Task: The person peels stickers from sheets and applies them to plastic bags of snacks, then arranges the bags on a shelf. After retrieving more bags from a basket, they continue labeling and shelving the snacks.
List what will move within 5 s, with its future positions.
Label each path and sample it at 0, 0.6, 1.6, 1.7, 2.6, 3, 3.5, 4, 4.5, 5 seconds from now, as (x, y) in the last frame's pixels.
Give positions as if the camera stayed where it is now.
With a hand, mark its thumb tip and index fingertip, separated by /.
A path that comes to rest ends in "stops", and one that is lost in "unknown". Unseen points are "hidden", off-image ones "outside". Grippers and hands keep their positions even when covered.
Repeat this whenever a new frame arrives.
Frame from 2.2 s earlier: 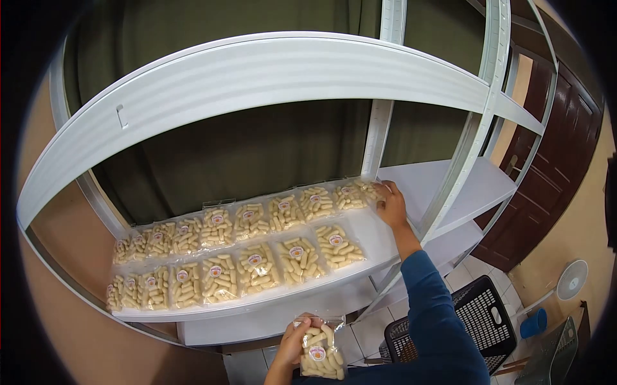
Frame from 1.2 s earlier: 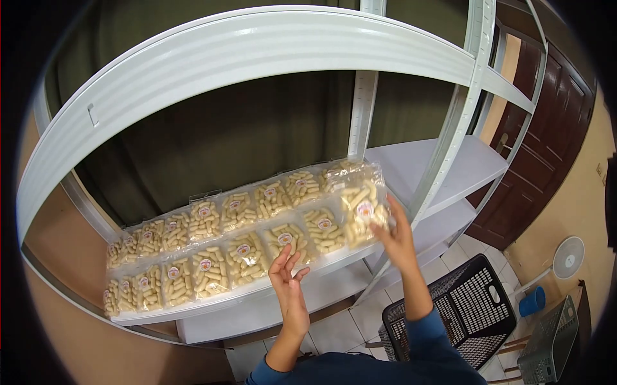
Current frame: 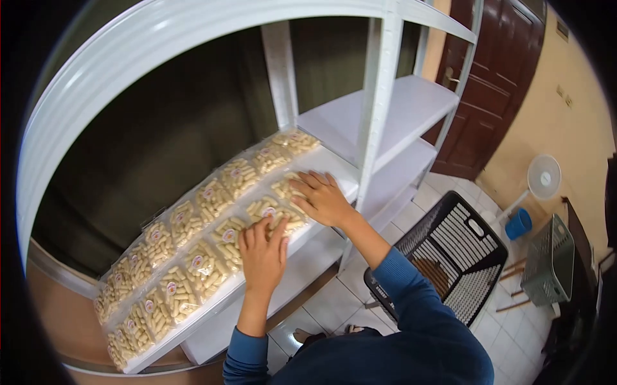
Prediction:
labeled snack bag: (291, 189) (326, 198) hidden hidden hidden hidden hidden hidden hidden hidden
left hand: (286, 240)/(285, 219) (326, 224)/(323, 197) outside outside unknown
right hand: (296, 200)/(295, 182) (391, 312)/(400, 290) (390, 344)/(389, 341) (374, 381)/(374, 380) unknown

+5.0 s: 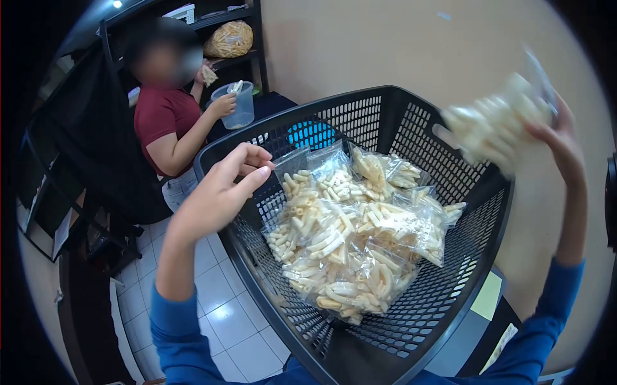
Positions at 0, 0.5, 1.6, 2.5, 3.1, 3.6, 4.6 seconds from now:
clear zip bag of snacks: (496, 125) (455, 312) hidden hidden hidden hidden hidden
bunch of clear snack bags: (299, 183) (299, 183) (299, 183) (308, 152) (315, 140) (297, 131) (298, 139)
left hand: (265, 170)/(267, 161) (296, 175)/(300, 148) (298, 155)/(312, 142) (305, 117)/(309, 114) (317, 113)/(311, 109) (292, 102)/(288, 98) (295, 109)/(292, 106)
right hand: (527, 133)/(526, 97) (461, 306)/(465, 288) (387, 115)/(377, 97) (336, 143)/(334, 132) (317, 102)/(318, 92) (341, 153)/(348, 154) (344, 157)/(342, 157)

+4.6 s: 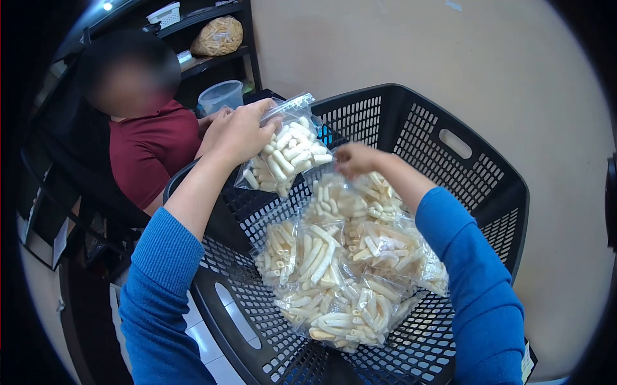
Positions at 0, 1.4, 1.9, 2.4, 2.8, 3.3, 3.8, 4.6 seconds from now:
clear bag of long snack sticks: (405, 180) (405, 180) (397, 171) (388, 160) (387, 156) (383, 146) (377, 154) (377, 154)
right hand: (339, 171)/(336, 170) (376, 210)/(366, 205) (367, 199)/(372, 204) (386, 192)/(389, 195) (393, 198)/(397, 198) (395, 192)/(377, 166) (366, 195)/(380, 184) (356, 190)/(356, 192)

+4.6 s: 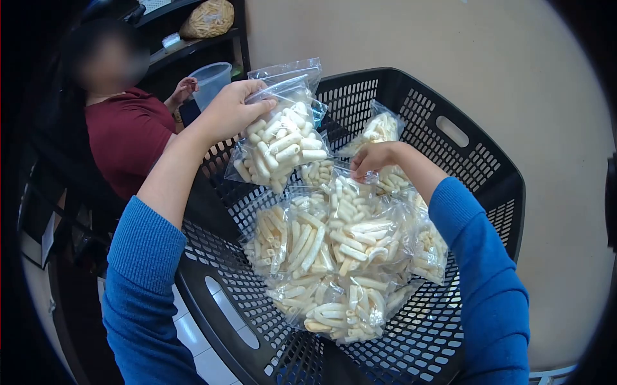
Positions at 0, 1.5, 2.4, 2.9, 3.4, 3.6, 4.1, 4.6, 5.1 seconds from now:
bunch of clear snack bags: (281, 135) (289, 136) (323, 43) (590, 297) (466, 262) (454, 255) (450, 272) stops
clear zip bag of snacks: hidden hidden (411, 118) (579, 296) (480, 378) (468, 378) (464, 367) (469, 355) (476, 370)
clear zip bag of snacks: hidden hidden (418, 154) (572, 321) outside outside (457, 370) (459, 356) (448, 343)
left hand: (274, 103)/(272, 104) (275, 109)/(270, 103) outside unknown
right hand: (350, 174)/(350, 176) (325, 157)/(315, 145) (454, 75)/(452, 76) unknown

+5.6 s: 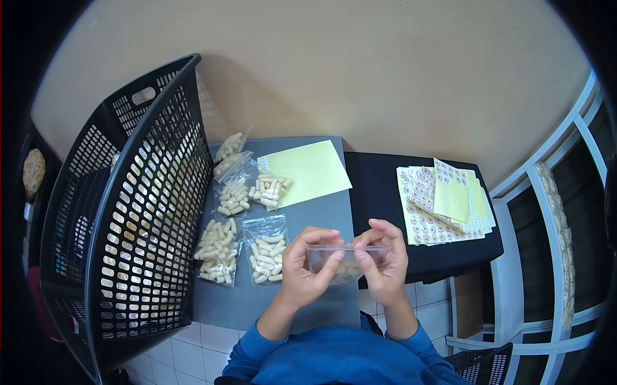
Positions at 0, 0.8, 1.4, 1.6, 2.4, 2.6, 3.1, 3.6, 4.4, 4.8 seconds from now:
clear zip bag of snacks: (345, 265) (352, 268) (348, 272) (346, 274) (347, 271) (347, 270) (351, 263) (352, 253) (340, 264) (373, 266)
left hand: (342, 252)/(334, 232) (347, 259)/(333, 236) (349, 266)/(312, 222) (347, 267)/(309, 223) (345, 264)/(303, 220) (345, 262)/(302, 219) (345, 254)/(303, 211) (329, 249)/(300, 211) (336, 257)/(312, 218) (373, 259)/(368, 226)
right hand: (356, 254)/(372, 220) (360, 257)/(376, 230) (357, 264)/(378, 223) (356, 266)/(374, 226) (359, 261)/(385, 223) (364, 260)/(392, 220) (376, 249)/(401, 217) (385, 239)/(404, 216) (352, 253)/(354, 254) (383, 257)/(385, 256)

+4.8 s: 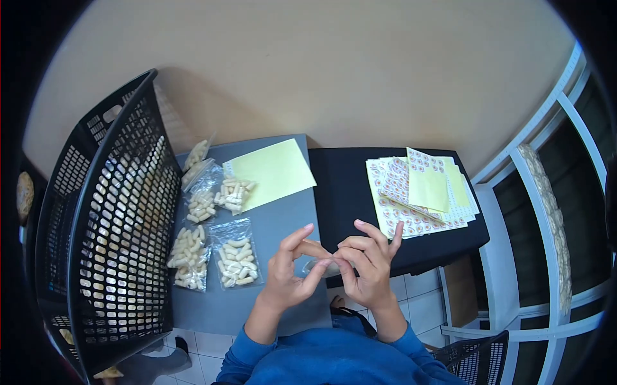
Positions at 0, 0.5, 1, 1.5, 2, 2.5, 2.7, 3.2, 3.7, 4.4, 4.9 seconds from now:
clear zip bag of snacks: (325, 268) (391, 264) (361, 248) (364, 240) (372, 242) stops
yellow sheet of round stickers: (427, 180) (427, 180) (427, 180) (429, 178) (430, 167) (399, 150) (399, 152) (396, 146) (392, 139) (385, 152) (382, 155)
round sticker: hidden hidden hidden hidden hidden (399, 157) (409, 155) (421, 157) (405, 160) (393, 168) (394, 175)
left hand: (325, 260)/(311, 226) (395, 262)/(398, 238) (355, 233)/(353, 234) (357, 229)/(349, 222) (393, 215)/(372, 200) (396, 165)/(389, 154) (402, 161)/(402, 151) (409, 169)/(406, 151) (393, 155)/(382, 145) (385, 151)/(379, 144) (382, 151)/(377, 144)
right hand: (336, 258)/(338, 257) (408, 253)/(411, 253) (439, 235)/(432, 239) (433, 210)/(440, 187) (442, 191)/(442, 188) (451, 189)/(447, 186) (454, 173)/(454, 162) (425, 160)/(427, 145) (411, 160)/(415, 152) (403, 172)/(403, 163) (402, 179)/(401, 172)

